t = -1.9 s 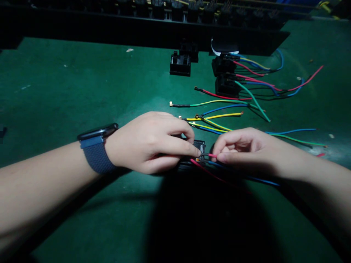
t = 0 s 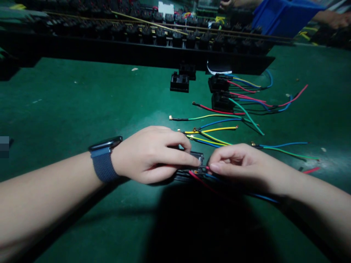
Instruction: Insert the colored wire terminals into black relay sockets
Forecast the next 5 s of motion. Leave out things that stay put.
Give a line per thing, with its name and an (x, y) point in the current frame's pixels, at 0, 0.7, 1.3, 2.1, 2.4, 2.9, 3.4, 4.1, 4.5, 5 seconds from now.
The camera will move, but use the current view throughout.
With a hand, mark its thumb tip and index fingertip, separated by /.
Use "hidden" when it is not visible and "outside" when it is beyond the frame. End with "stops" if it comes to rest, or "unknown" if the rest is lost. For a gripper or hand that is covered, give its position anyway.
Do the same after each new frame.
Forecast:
red wire with terminal: (208, 169) hidden hidden hidden hidden hidden hidden (217, 167) stops
yellow-green wire with terminal: (218, 140) (218, 140) (218, 140) (218, 140) (218, 140) (218, 140) (218, 140) (213, 130) (222, 132) (221, 154)
left hand: (178, 164)/(200, 166) (179, 135)/(182, 127) (180, 136)/(180, 133) (179, 138)/(179, 134) (177, 138)/(183, 132) (182, 142)/(185, 133) (179, 137)/(181, 134) (187, 175)/(191, 157) (187, 176)/(191, 159) (188, 171)/(186, 154)
right hand: (207, 173)/(218, 178) (205, 166)/(221, 177) (206, 167)/(220, 178) (206, 166)/(221, 177) (206, 167)/(222, 178) (206, 165)/(219, 178) (207, 163)/(218, 178) (220, 142)/(217, 138) (224, 140)/(221, 140) (224, 161)/(225, 170)

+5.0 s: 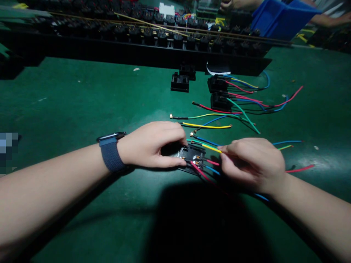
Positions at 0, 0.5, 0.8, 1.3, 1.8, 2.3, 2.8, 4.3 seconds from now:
yellow-green wire with terminal: (218, 150) (216, 154) (211, 153) (200, 152) (199, 154) stops
left hand: (187, 165)/(185, 150) (186, 167)/(185, 150) (186, 167)/(184, 149) (188, 166)/(184, 150) (187, 167)/(186, 150) (182, 150)/(185, 151) stops
right hand: (221, 157)/(221, 166) (220, 156)/(223, 169) (218, 157)/(215, 165) (216, 166)/(201, 157) (215, 170)/(199, 161) (216, 168)/(200, 159) (217, 168)/(200, 159) (213, 168)/(200, 159)

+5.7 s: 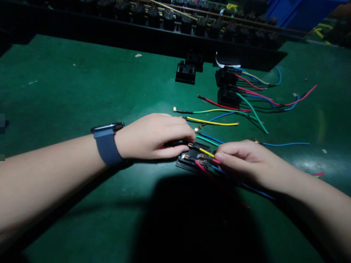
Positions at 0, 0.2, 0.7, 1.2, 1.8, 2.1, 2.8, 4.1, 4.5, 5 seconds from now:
black relay socket with wires: (192, 157) (193, 157) (201, 153) stops
yellow-green wire with terminal: (210, 154) (210, 154) (216, 165) (216, 164) (212, 164) stops
left hand: (188, 149)/(191, 145) (189, 148)/(191, 146) (189, 148)/(193, 151) (195, 156)/(205, 132) (194, 152)/(198, 148) (193, 151)/(197, 148) (185, 149)/(197, 147) (191, 150)/(200, 144) (188, 152)/(198, 147) (188, 149)/(199, 143)
right hand: (212, 158)/(234, 173) (211, 159)/(229, 172) (210, 164)/(216, 164) (209, 162)/(212, 159) (209, 165)/(218, 170) (211, 171)/(232, 182) (211, 166)/(234, 178) (215, 168)/(237, 182) stops

